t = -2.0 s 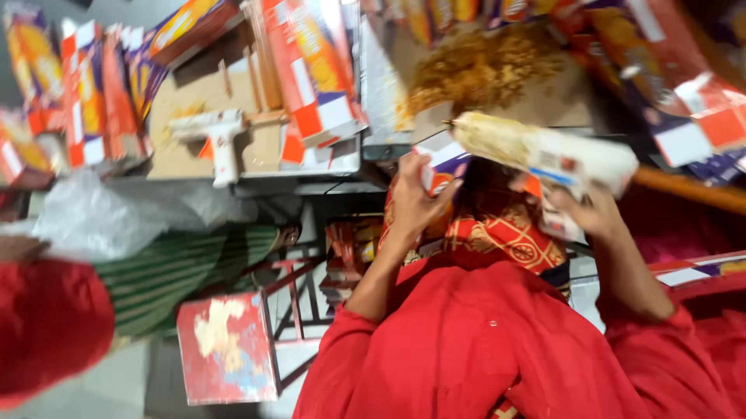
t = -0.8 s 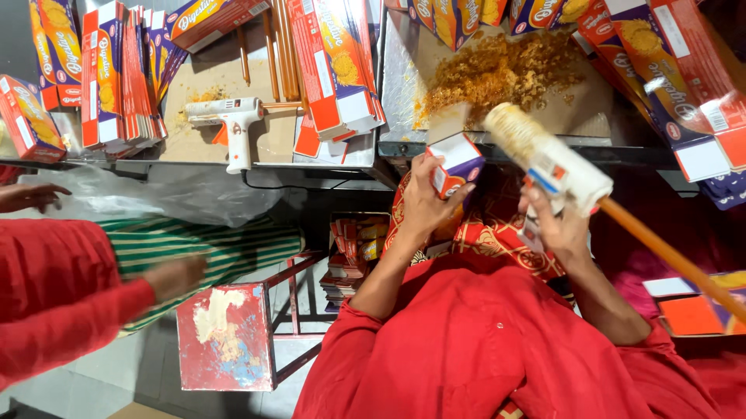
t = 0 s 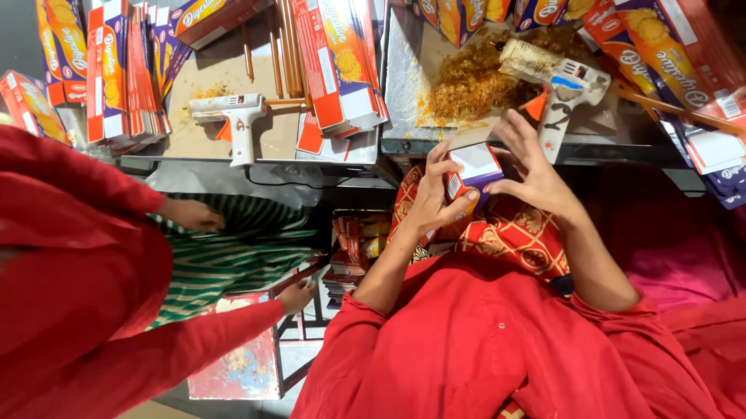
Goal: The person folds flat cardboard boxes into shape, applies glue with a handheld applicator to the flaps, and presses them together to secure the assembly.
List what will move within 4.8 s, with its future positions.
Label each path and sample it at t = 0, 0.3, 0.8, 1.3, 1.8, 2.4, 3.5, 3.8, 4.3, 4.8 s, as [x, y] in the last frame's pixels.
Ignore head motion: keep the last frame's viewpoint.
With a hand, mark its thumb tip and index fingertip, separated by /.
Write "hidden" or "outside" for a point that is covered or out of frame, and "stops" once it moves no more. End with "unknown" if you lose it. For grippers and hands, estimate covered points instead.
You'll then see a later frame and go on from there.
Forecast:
Digestive biscuit carton: [338, 56] [338, 56] [338, 56] [335, 60] [322, 40] [475, 159] [493, 254] [513, 237] [465, 163] [468, 177]
left hand: [474, 192]/[456, 163] [474, 191]/[455, 168] [445, 176]/[426, 147] [353, 86]/[323, 79] [363, 66]/[338, 61] [460, 166]/[454, 148] [484, 284]/[518, 216] [493, 251]/[498, 182] [483, 190]/[449, 140] [488, 195]/[462, 158]
right hand: [497, 183]/[510, 123] [482, 187]/[481, 167] [600, 168]/[628, 124] [592, 153]/[606, 129] [549, 167]/[552, 151] [530, 161]/[565, 132] [586, 232]/[571, 226] [585, 253]/[567, 231] [500, 170]/[495, 147] [513, 174]/[501, 134]

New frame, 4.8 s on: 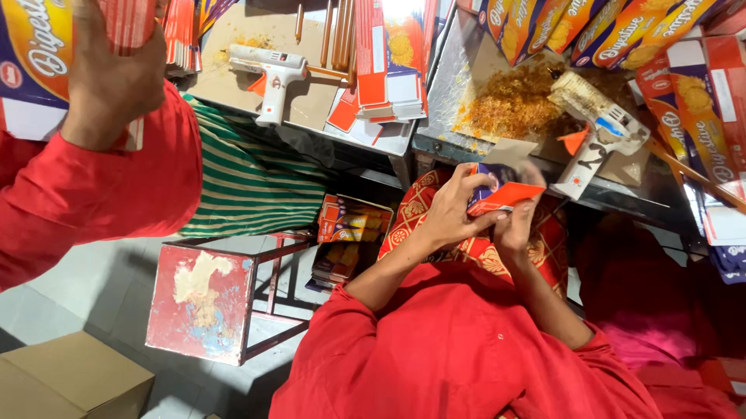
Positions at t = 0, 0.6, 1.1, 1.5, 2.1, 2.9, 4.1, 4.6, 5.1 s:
white hot glue gun marked 2: [601, 120] [601, 120] [601, 120] [601, 120] hidden hidden [598, 122] [604, 133] [576, 207]
Digestive biscuit carton: [499, 192] [475, 191] [493, 209] [490, 206] [493, 214] [497, 223] [505, 183] [496, 182] [501, 179]
left hand: [501, 217]/[485, 176] [486, 215]/[447, 167] [505, 238]/[491, 188] [487, 232]/[483, 195] [490, 233]/[489, 209] [491, 232]/[475, 223] [494, 202]/[470, 167] [496, 195]/[474, 160] [505, 198]/[486, 162]
right hand: [530, 203]/[526, 163] [531, 203]/[542, 158] [536, 204]/[530, 171] [534, 207]/[544, 178] [494, 221]/[493, 209] [630, 192]/[651, 175] [588, 172]/[561, 167] [584, 145]/[572, 133] [541, 237]/[546, 211]

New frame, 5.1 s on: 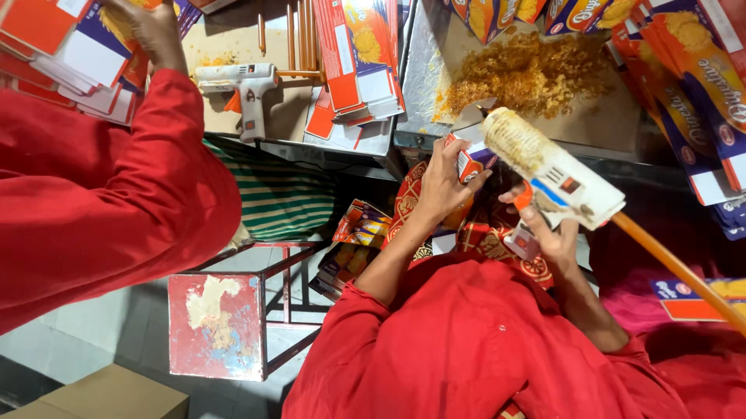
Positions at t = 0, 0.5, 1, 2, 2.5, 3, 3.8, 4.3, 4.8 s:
white hot glue gun marked 2: [555, 175] [548, 172] [556, 165] [572, 80] stops
Digestive biscuit carton: [471, 157] [475, 161] [476, 160] [482, 175] [489, 183] hidden hidden hidden hidden
Digestive biscuit carton: hidden hidden hidden [354, 49] [354, 49] [335, 20] [509, 116] [493, 140] [493, 173]
left hand: [487, 173]/[462, 140] [490, 180]/[467, 146] [490, 179]/[465, 145] [484, 187]/[464, 161] [473, 174]/[461, 141] [346, 64]/[290, 49] [447, 167]/[448, 139] [423, 180]/[435, 155] [437, 195]/[457, 170]
right hand: [526, 208]/[528, 181] [518, 200]/[518, 183] [528, 195]/[529, 187] [496, 184]/[496, 165] [497, 198]/[523, 150] outside [574, 76]/[620, 19] [562, 132]/[551, 109] [531, 194]/[525, 176]

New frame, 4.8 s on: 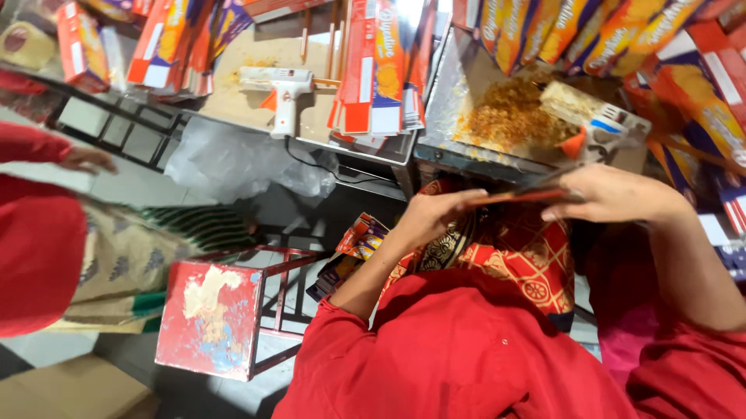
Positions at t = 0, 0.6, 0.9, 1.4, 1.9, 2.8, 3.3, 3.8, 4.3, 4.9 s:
white hot glue gun marked 2: [597, 119] [597, 119] [597, 119] [597, 119] [597, 119] [599, 154] [552, 200] [557, 198] [586, 125] [597, 120]
Digestive biscuit carton: [519, 196] [497, 229] [503, 206] [517, 205] [509, 197] [481, 183] [488, 189] [487, 189] [489, 205] [491, 203]
left hand: [458, 214]/[481, 191] [489, 244]/[506, 188] [499, 226]/[497, 158] [511, 229]/[504, 197] [506, 226]/[495, 186] [489, 200]/[467, 164] [500, 209]/[483, 170] [498, 209]/[481, 170] [486, 202]/[480, 174] [488, 206]/[489, 185]
right hand: [549, 223]/[545, 205] [553, 258]/[535, 241] [530, 216]/[531, 202] [542, 196]/[543, 176] [558, 198]/[588, 185] [561, 179]/[558, 163] [523, 231]/[527, 209] [531, 225]/[532, 217] [607, 138]/[578, 143] [507, 210]/[509, 192]

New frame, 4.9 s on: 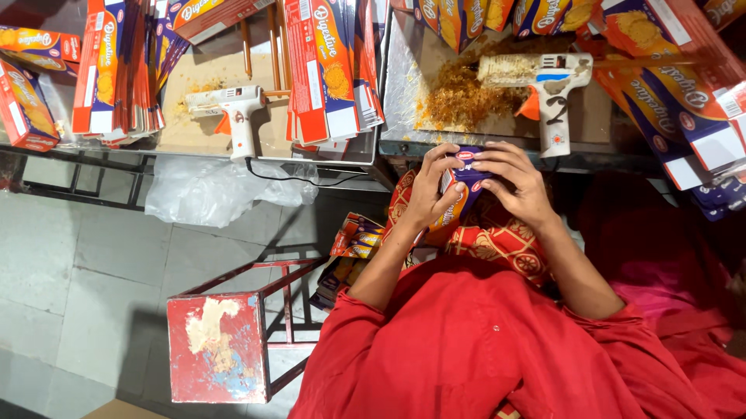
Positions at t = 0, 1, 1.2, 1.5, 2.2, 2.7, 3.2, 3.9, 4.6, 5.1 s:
white hot glue gun marked 2: [543, 77] [543, 77] [543, 77] [543, 77] [543, 77] [543, 77] [543, 77] [545, 75] [556, 120] [534, 180]
Digestive biscuit carton: [319, 63] [310, 54] [307, 50] [478, 131] [506, 208] [491, 206] [511, 185] [455, 168] [445, 156] [466, 178]
left hand: [461, 185]/[458, 163] [318, 74]/[280, 69] [312, 61]/[289, 52] [409, 179]/[409, 142] [450, 253]/[477, 194] [479, 217]/[478, 153] [505, 207]/[497, 169] [467, 179]/[435, 151] [462, 173]/[429, 143] [487, 191]/[463, 158]
right hand: [481, 185]/[479, 166] [620, 151]/[661, 117] [611, 132]/[638, 100] [544, 94]/[583, 40] [527, 212]/[514, 204] [537, 215]/[525, 192] [551, 179]/[558, 152] [558, 141]/[574, 128] [521, 157]/[517, 134] [513, 201]/[508, 188]

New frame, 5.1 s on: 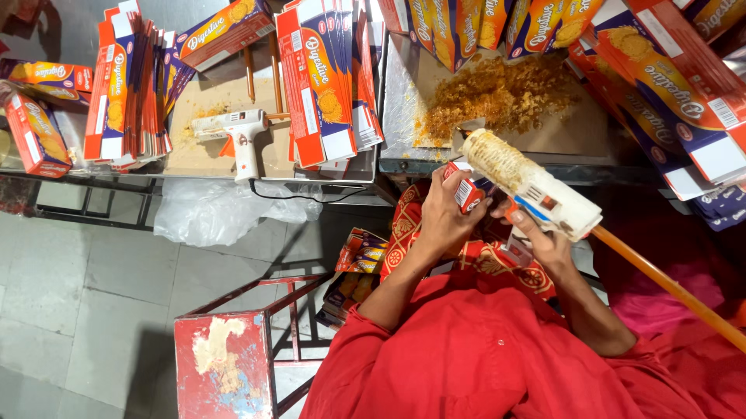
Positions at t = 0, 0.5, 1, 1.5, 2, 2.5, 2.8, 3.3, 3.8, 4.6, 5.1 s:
white hot glue gun marked 2: [534, 190] [544, 185] [550, 105] stops
Digestive biscuit carton: [466, 189] [465, 183] [472, 190] [466, 194] [553, 176] hidden hidden hidden hidden hidden hidden
Digestive biscuit carton: [315, 84] [315, 84] [315, 84] [315, 84] [315, 84] [312, 71] [428, 107] [463, 170] [433, 223] [454, 260] [452, 178]
left hand: [489, 201]/[464, 168] [486, 198]/[458, 167] [468, 197]/[456, 170] [467, 196]/[448, 173] [405, 127]/[386, 98] [306, 68]/[277, 68] [388, 162]/[376, 130] [411, 179]/[411, 168] [425, 214]/[427, 212] [464, 288]/[455, 235] [461, 213]/[432, 181]
right hand: [514, 211]/[510, 197] [525, 204]/[521, 202] [564, 99]/[558, 118] [485, 202]/[482, 174] [557, 194]/[597, 143] [598, 176]/[622, 141] [537, 123]/[561, 78] [532, 140]/[527, 131] [506, 215]/[501, 198] [528, 228]/[490, 242] [526, 194]/[542, 147]

